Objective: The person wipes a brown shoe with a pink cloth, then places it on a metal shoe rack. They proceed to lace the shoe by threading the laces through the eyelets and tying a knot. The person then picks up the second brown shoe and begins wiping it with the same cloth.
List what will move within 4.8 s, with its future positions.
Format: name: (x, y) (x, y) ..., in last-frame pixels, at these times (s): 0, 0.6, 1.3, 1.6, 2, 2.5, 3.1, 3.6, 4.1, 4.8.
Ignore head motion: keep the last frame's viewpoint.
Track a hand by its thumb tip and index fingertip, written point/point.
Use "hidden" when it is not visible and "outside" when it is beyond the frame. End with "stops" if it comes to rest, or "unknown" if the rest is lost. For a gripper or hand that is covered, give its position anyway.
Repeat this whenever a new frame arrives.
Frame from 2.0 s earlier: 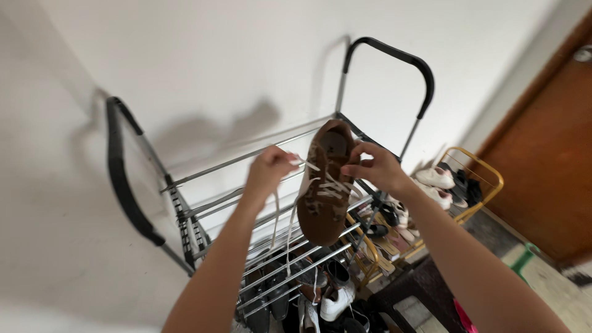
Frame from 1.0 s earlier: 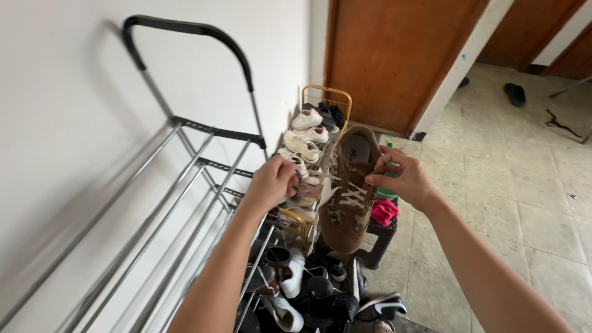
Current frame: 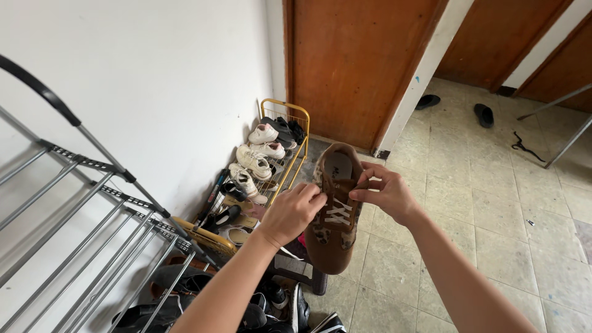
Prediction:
brown sneaker: (334, 209) (308, 236) (252, 275) (250, 276) (260, 267) (290, 233) (279, 218) (255, 214) (246, 225) (209, 249)
white shoelace: (333, 212) (303, 238) (250, 275) (246, 279) (257, 277) (283, 237) (288, 229) (269, 224) (268, 223) (216, 251)
left hand: (316, 201)/(322, 195) (292, 222)/(291, 232) (246, 265)/(239, 261) (235, 261)/(238, 256) (264, 267)/(261, 231) (291, 232)/(284, 222) (268, 205)/(279, 213) (245, 201)/(256, 214) (235, 217)/(247, 224) (202, 236)/(209, 240)
right hand: (353, 193)/(361, 188) (325, 222)/(333, 215) (270, 262)/(280, 257) (272, 264)/(284, 260) (277, 250)/(285, 242) (288, 207)/(287, 187) (290, 236)/(297, 233) (301, 240)/(291, 237) (322, 202)/(318, 202) (338, 175)/(329, 168)

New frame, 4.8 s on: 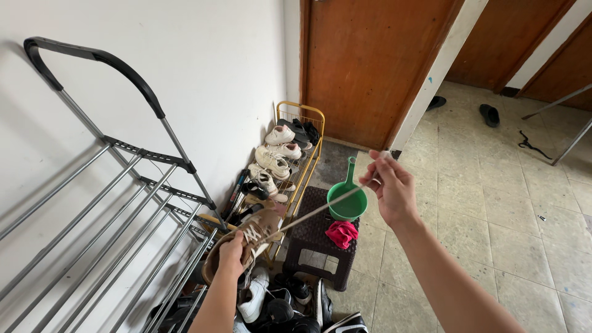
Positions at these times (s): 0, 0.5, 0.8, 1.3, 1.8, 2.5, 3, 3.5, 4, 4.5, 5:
brown sneaker: (245, 242) (300, 213) (315, 201) (310, 204) (310, 201) (313, 202) (317, 203) (338, 193) (346, 192) (350, 181) (348, 181)
white shoelace: (268, 236) (309, 219) (322, 199) (326, 207) (320, 207) (323, 198) (329, 197) (346, 192) (355, 191) (353, 185) (355, 186)
left hand: (239, 230)/(245, 234) (290, 193)/(296, 208) (310, 196)/(313, 200) (322, 204)/(322, 211) (281, 191)/(301, 191) (296, 196)/(310, 195) (300, 197)/(313, 198) (319, 194)/(330, 198) (329, 197)/(333, 198) (324, 191)/(329, 192) (325, 191)/(329, 191)
right hand: (381, 160)/(371, 155) (323, 185)/(317, 184) (320, 212)/(318, 220) (324, 180)/(330, 185) (329, 202)/(320, 197) (321, 208)/(322, 202) (323, 208)/(324, 205) (337, 207)/(337, 208) (344, 205)/(345, 205) stops

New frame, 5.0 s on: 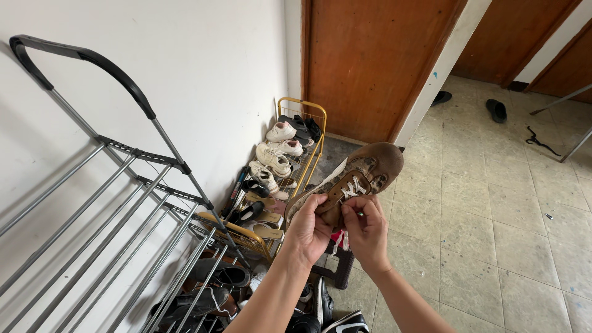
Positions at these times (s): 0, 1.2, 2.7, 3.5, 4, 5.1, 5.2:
brown sneaker: (347, 185) (375, 203) (366, 227) (359, 244) (356, 262) (340, 271) (338, 269)
white shoelace: (353, 190) (387, 226) (370, 228) (364, 240) (357, 258) (342, 270) (338, 269)
left hand: (323, 195)/(327, 194) (359, 191)/(364, 191) (356, 191)/(363, 202) (350, 200)/(359, 217) (343, 212)/(352, 230) (336, 213)/(331, 237) (335, 214)/(331, 231)
right hand: (346, 208)/(345, 206) (377, 204)/(384, 182) (439, 155)/(439, 147) (387, 188)/(383, 177) (373, 215)/(371, 212) (345, 246)/(350, 242) (341, 238)/(346, 233)

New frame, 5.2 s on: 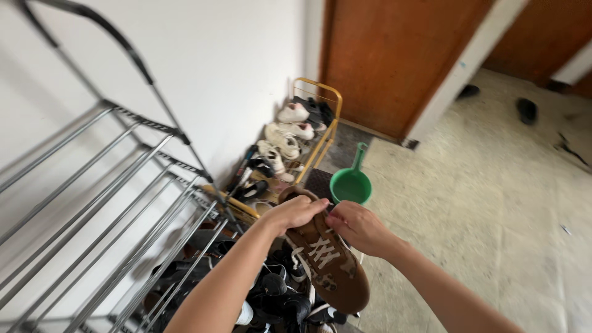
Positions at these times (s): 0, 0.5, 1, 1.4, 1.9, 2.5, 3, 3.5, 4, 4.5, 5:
brown sneaker: (324, 252) (262, 227) (26, 275) outside outside outside outside outside outside stops
white shoelace: (323, 252) (273, 224) (131, 226) (34, 246) (52, 244) (73, 241) (76, 238) (72, 235) (68, 237) (51, 243) (35, 236)
left hand: (329, 198)/(323, 215) (270, 174)/(259, 177) (111, 229)/(102, 216) (20, 255)/(15, 243) (33, 242)/(33, 235) (50, 233)/(59, 227) (40, 230)/(58, 231) (13, 227)/(18, 224) (38, 250)/(39, 254) (9, 269)/(12, 270) (29, 250)/(37, 247)
right hand: (330, 222)/(336, 218) (280, 230)/(276, 193) (144, 231)/(147, 203) (52, 250)/(67, 218) (65, 230)/(50, 207) (70, 218)/(83, 217) (77, 210)/(92, 219) (69, 211)/(87, 217) (62, 216)/(83, 214) (63, 205)/(70, 199) (46, 222)/(6, 226)

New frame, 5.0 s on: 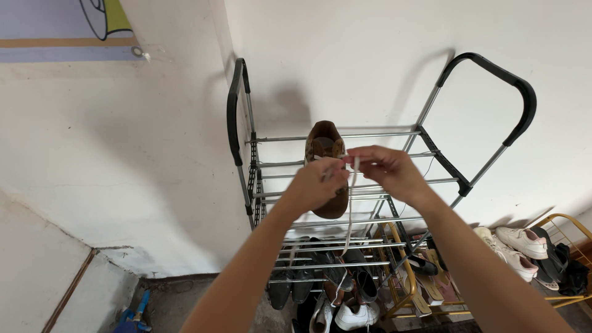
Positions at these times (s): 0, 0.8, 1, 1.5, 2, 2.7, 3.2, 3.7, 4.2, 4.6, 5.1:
white shoelace: (352, 168) (317, 165) (316, 167) (325, 167) (327, 172) (331, 172) (331, 175) (331, 175) (324, 166) (325, 167) (321, 161)
left hand: (349, 174)/(341, 172) (291, 166)/(298, 185) (320, 168)/(324, 186) (305, 167)/(307, 183) (334, 163)/(326, 160) (318, 145)/(313, 159) (315, 148)/(316, 158) (316, 160)/(316, 158) (296, 126)/(300, 129) (318, 153)/(311, 157) (278, 130)/(291, 136)
right hand: (361, 166)/(348, 153) (371, 173)/(364, 156) (331, 187)/(327, 159) (359, 173)/(348, 161) (329, 163)/(327, 163) (335, 155)/(335, 155) (328, 158)/(330, 159) (327, 159)/(327, 159) (334, 145)/(327, 152) (340, 141)/(333, 137) (337, 148)/(332, 144)

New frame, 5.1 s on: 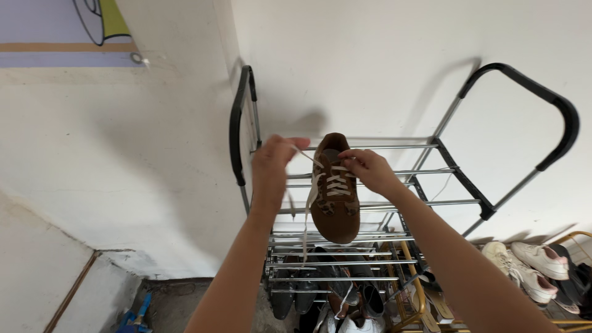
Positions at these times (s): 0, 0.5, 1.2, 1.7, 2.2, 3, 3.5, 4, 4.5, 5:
brown sneaker: (334, 189) (327, 191) (327, 194) (322, 196) stops
white shoelace: (330, 179) (330, 185) (332, 188) (317, 181) (336, 176) (329, 170) (324, 174) (343, 185) stops
left hand: (286, 146)/(299, 152) (318, 170)/(308, 176) (319, 185)/(313, 183) (311, 175)/(319, 186) (334, 156)/(342, 175) (313, 175)/(325, 166) (276, 183)/(284, 176) (345, 170)/(345, 169) (340, 180)/(336, 178) (347, 161)/(346, 164)
right hand: (347, 161)/(341, 157) (344, 162)/(336, 153) (337, 165)/(333, 156) (323, 185)/(315, 171) (354, 166)/(346, 154) (338, 176)/(339, 171) (382, 176)/(382, 170) (344, 182)/(340, 176) (366, 175)/(361, 168) (349, 166)/(349, 159)

